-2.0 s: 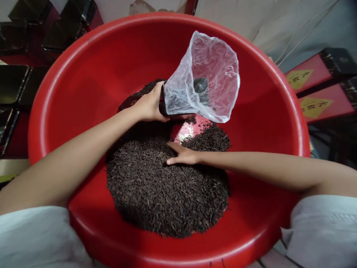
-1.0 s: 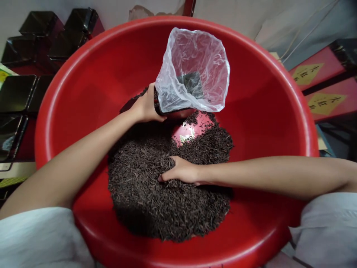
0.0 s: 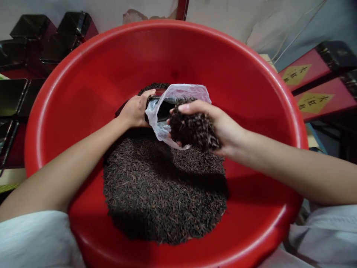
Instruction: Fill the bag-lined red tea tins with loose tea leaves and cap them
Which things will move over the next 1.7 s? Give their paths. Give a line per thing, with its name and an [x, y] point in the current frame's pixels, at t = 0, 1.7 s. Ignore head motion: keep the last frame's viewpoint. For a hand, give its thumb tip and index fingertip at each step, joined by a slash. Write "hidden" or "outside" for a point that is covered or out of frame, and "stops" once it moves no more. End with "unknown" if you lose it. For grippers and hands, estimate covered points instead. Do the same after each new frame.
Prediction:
red tea tin lined with a clear plastic bag: [163, 112] [165, 85]
left hand: [155, 124]/[159, 97] [158, 113]/[145, 84]
right hand: [176, 106]/[168, 118] [186, 146]/[202, 151]

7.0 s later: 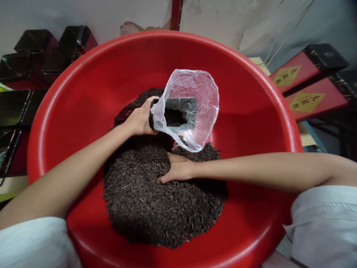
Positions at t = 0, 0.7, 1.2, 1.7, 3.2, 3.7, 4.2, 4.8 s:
red tea tin lined with a clear plastic bag: [173, 114] [173, 115] [170, 112] [168, 102] [175, 113] [167, 106] [162, 107] [165, 108]
handful of dark loose tea leaves: [166, 167] [171, 184] [199, 106] hidden [160, 179] [158, 161] [190, 104] [177, 115]
left hand: [157, 132]/[160, 101] [157, 131]/[160, 103] [158, 131]/[161, 103] [158, 125]/[153, 95] [160, 131]/[160, 99] [155, 125]/[151, 94] [154, 126]/[153, 95] [154, 126]/[155, 95]
right hand: [159, 183]/[163, 161] [179, 218]/[166, 196] [184, 99]/[177, 99] [195, 88]/[190, 87] [160, 204]/[153, 168] [150, 180]/[148, 165] [174, 98]/[174, 103] [166, 95]/[166, 95]

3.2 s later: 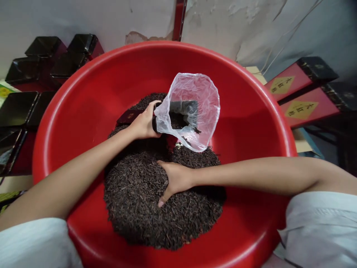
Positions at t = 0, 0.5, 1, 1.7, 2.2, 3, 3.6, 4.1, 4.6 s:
red tea tin lined with a clear plastic bag: [176, 117] [169, 110] [164, 111] [167, 112] [165, 102] [170, 110] [170, 109] [168, 108] [164, 98]
handful of dark loose tea leaves: [161, 181] [160, 163] [192, 109] [179, 119] hidden hidden [182, 169] [186, 95] hidden
left hand: [162, 134]/[162, 103] [157, 128]/[153, 98] [155, 129]/[155, 99] [155, 129]/[157, 100] [156, 124]/[151, 97] [158, 129]/[157, 97] [158, 129]/[156, 98] [158, 128]/[155, 97] [156, 122]/[148, 94]
right hand: [161, 206]/[154, 170] [152, 181]/[150, 166] [177, 104]/[177, 108] [169, 100]/[169, 100] [151, 178]/[163, 176] [148, 162]/[145, 143] [180, 184]/[176, 175] [170, 84]/[173, 84] [201, 97]/[204, 95]

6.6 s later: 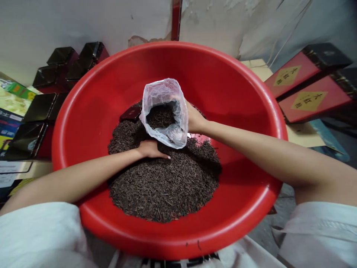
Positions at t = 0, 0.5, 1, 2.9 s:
red tea tin lined with a clear plastic bag: [165, 117] [170, 113] [173, 121] hidden
handful of dark loose tea leaves: hidden [172, 151] [180, 106] [181, 148]
left hand: [171, 158]/[162, 143] [180, 162]/[175, 155] [185, 114]/[182, 113] [190, 163]/[191, 143]
right hand: [166, 130]/[165, 101] [173, 124]/[171, 98] [171, 126]/[168, 104] unknown

